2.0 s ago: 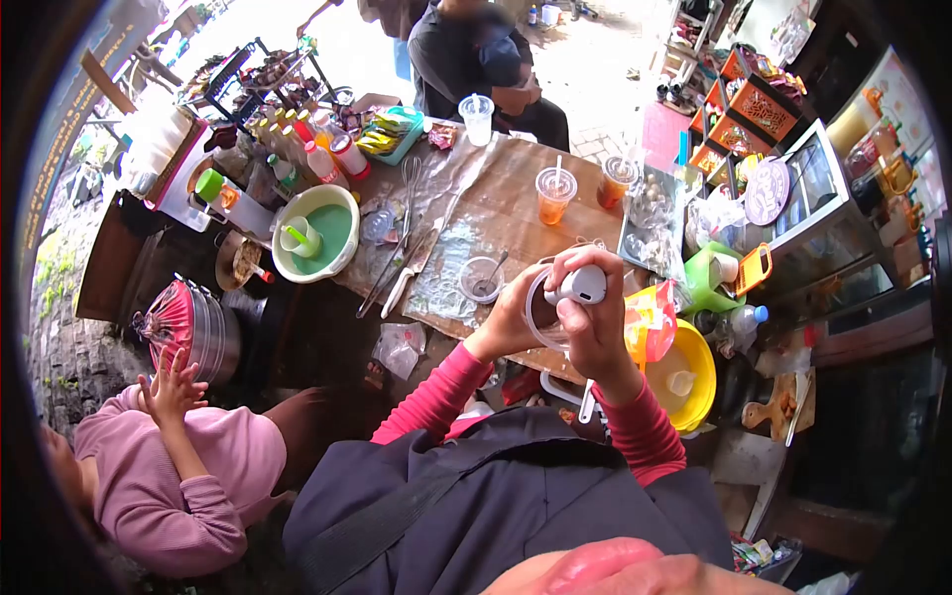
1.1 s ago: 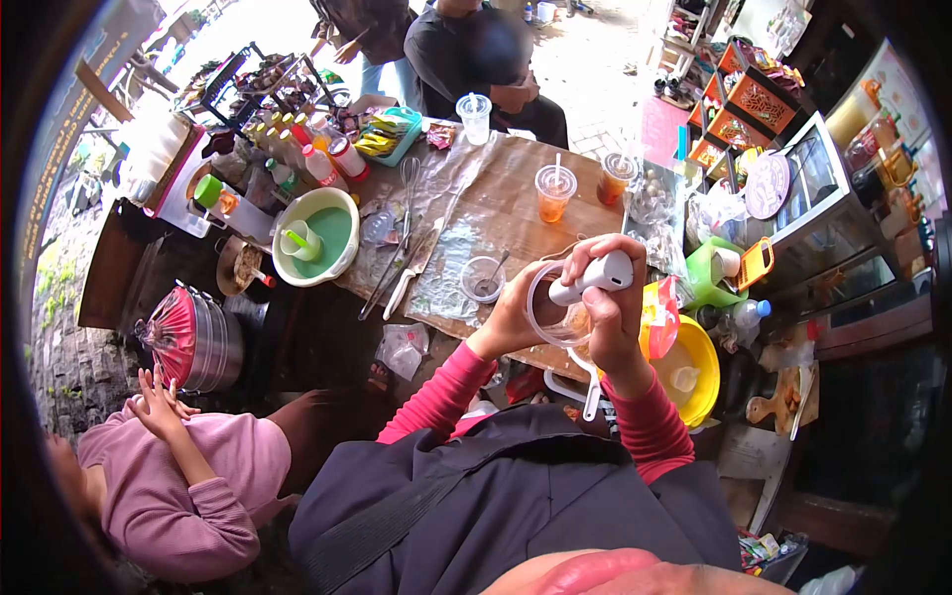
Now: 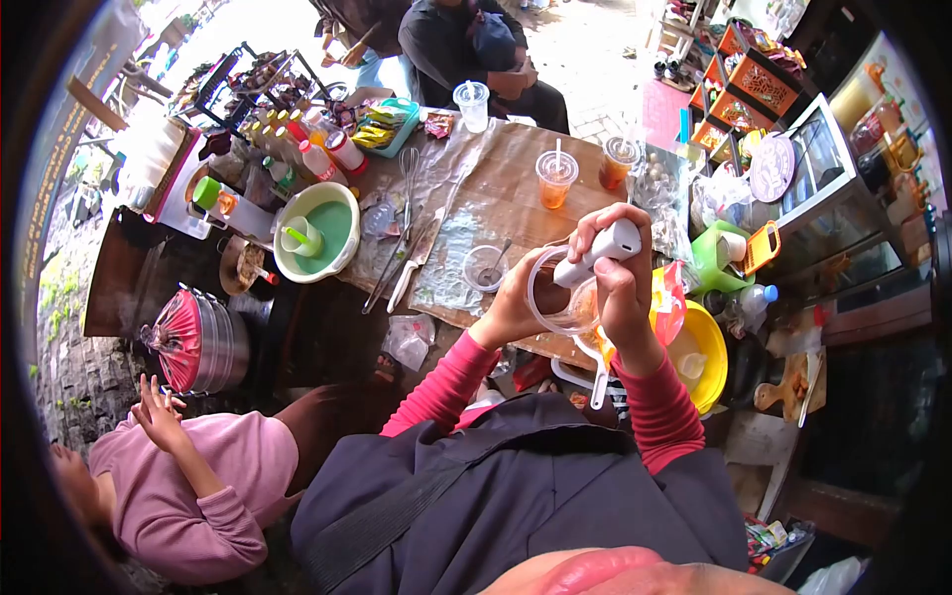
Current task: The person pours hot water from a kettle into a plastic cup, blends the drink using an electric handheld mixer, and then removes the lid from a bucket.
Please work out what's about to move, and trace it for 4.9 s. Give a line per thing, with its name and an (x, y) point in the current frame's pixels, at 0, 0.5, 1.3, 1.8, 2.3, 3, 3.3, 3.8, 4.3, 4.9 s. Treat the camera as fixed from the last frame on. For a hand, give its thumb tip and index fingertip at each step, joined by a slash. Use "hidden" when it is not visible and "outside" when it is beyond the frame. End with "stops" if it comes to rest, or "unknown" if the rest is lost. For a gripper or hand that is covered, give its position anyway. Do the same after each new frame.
clear plastic cup with brown drink: (559, 292) (551, 257) (558, 232) (539, 216) (545, 224) (564, 230) (573, 234) (571, 286) (562, 302) (561, 310)
white electric handheld mixer: (601, 250) (594, 193) (614, 143) (582, 157) (591, 134) (609, 150) (610, 163) (622, 254) (611, 282) (617, 291)
left hand: (577, 312)/(559, 246) (548, 285)/(580, 212) (510, 171)/(599, 163) (493, 173)/(589, 160) (501, 181)/(593, 161) (537, 208)/(607, 181) (542, 225)/(602, 177) (571, 334)/(583, 236) (565, 339)/(571, 270) (567, 341)/(566, 277)
right hand: (601, 258)/(605, 212) (613, 173)/(584, 141) (671, 26)/(630, 24) (617, 32)/(585, 43) (646, 6)/(614, 12) (643, 43)/(611, 36) (656, 62)/(621, 44) (622, 252)/(628, 211) (615, 285)/(624, 246) (615, 290)/(634, 252)

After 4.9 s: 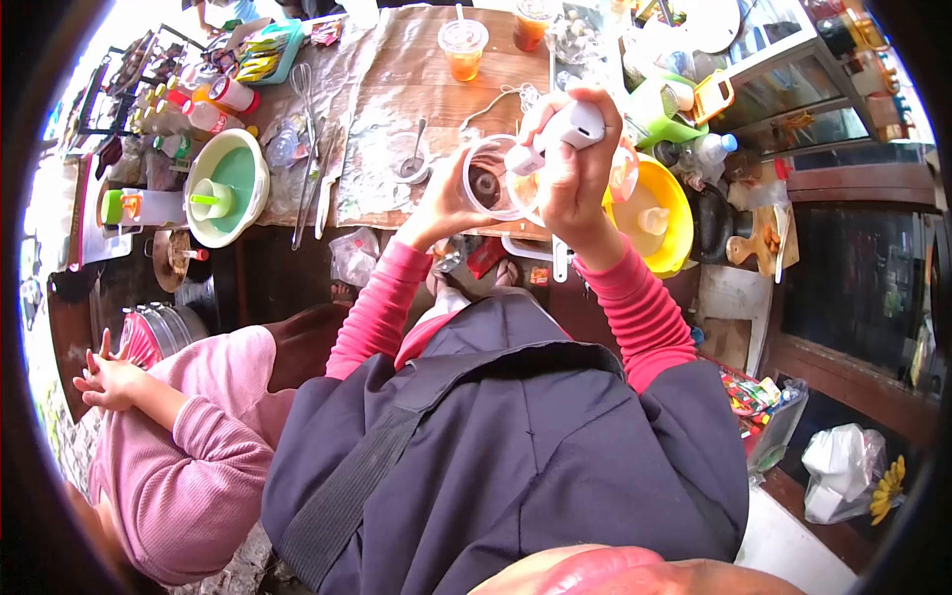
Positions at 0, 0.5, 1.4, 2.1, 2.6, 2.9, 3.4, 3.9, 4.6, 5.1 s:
clear plastic cup with brown drink: (495, 178) (510, 175) (530, 159) (522, 154) (500, 180) (475, 211) (302, 304) (170, 356) (92, 312) (108, 280)
white electric handheld mixer: (558, 135) (595, 125) (645, 108) (688, 92) (679, 98) (668, 100) (674, 99) hidden hidden hidden
left hand: (511, 213)/(493, 141) (527, 210)/(507, 139) (552, 190)/(525, 128) (553, 182)/(518, 123) (532, 205)/(491, 153) (509, 237)/(456, 179) (339, 322)/(286, 278) (176, 355)/(160, 341) (87, 304)/(83, 319) (110, 278)/(107, 283)
right hand: (555, 134)/(572, 84) (594, 126)/(614, 73) (653, 117)/(669, 60) (703, 85)/(699, 69) (687, 120)/(663, 83) (686, 123)/(672, 106) (696, 89)/(696, 71) (358, 201)/(351, 177) (114, 289)/(109, 281) (105, 278)/(104, 268)

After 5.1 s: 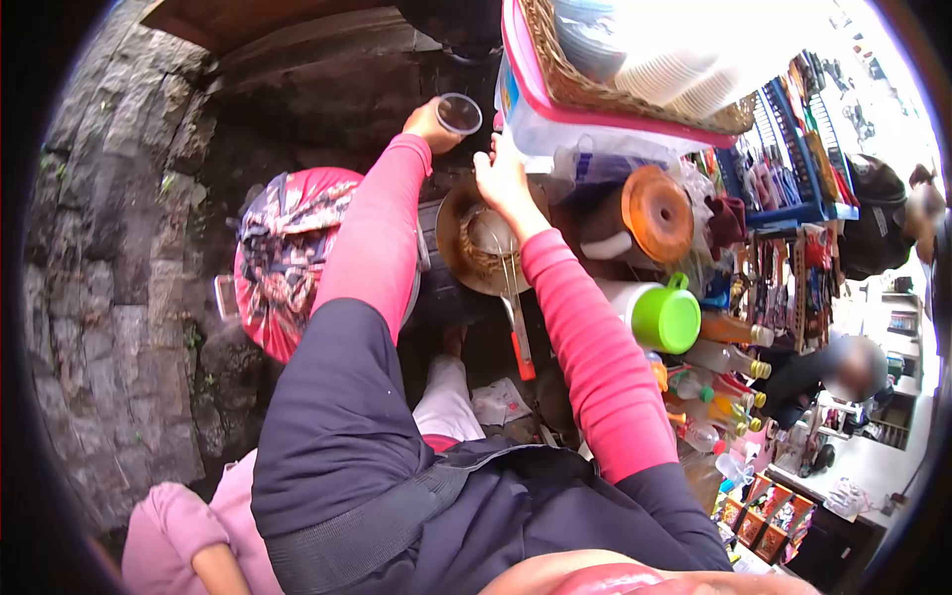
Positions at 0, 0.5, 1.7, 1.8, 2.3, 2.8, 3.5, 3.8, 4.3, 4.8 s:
clear plastic cup with brown drink: (457, 116) (483, 123) (483, 127) (482, 127) (481, 126) (481, 130) (469, 129) (441, 109) (424, 96) (685, 556)
left hand: (465, 131)/(447, 105) (493, 132)/(487, 114) (493, 139)/(489, 117) (493, 139)/(489, 118) (492, 140)/(490, 119) (493, 141)/(488, 119) (478, 141)/(466, 122) (451, 114)/(433, 94) (468, 119)/(440, 67) (717, 529)/(751, 500)
right hand: (479, 150)/(495, 130) (485, 130)/(493, 102) (486, 140)/(483, 110) (487, 140)/(483, 110) (486, 140)/(481, 111) (480, 139)/(480, 115) (479, 136)/(478, 113) (484, 175)/(479, 164) outside outside

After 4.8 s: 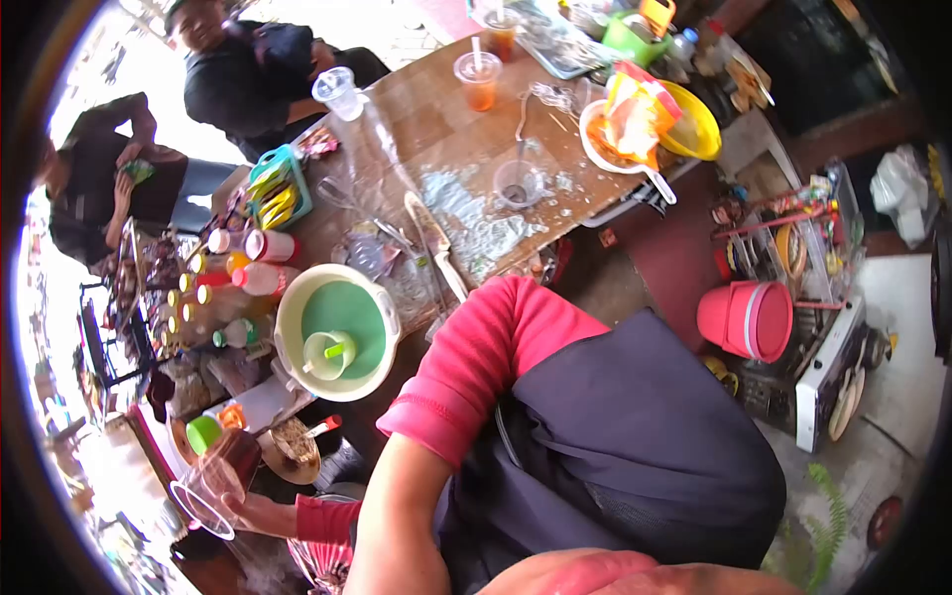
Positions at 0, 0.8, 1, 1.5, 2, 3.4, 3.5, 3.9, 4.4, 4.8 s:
clear plastic cup with brown drink: (216, 482) (687, 177) (784, 166) (847, 188) (860, 190) (828, 227) (827, 228) (822, 233) (826, 236) (823, 224)
round pink bucket lid: (769, 321) (769, 321) (769, 321) (769, 321) (769, 321) (781, 305) (780, 296) (785, 283) (770, 285) (764, 287)
left hand: (201, 395)/(167, 390) (708, 154)/(685, 97) (794, 166)/(785, 121) (847, 201)/(849, 170) (859, 205)/(861, 180) (831, 239)/(825, 212) (830, 241)/(823, 212) (824, 245)/(818, 218) (831, 253)/(823, 221) (830, 237)/(817, 208)
right hand: outside (835, 348)/(819, 349) (876, 272)/(867, 266) (891, 238)/(885, 228) unknown

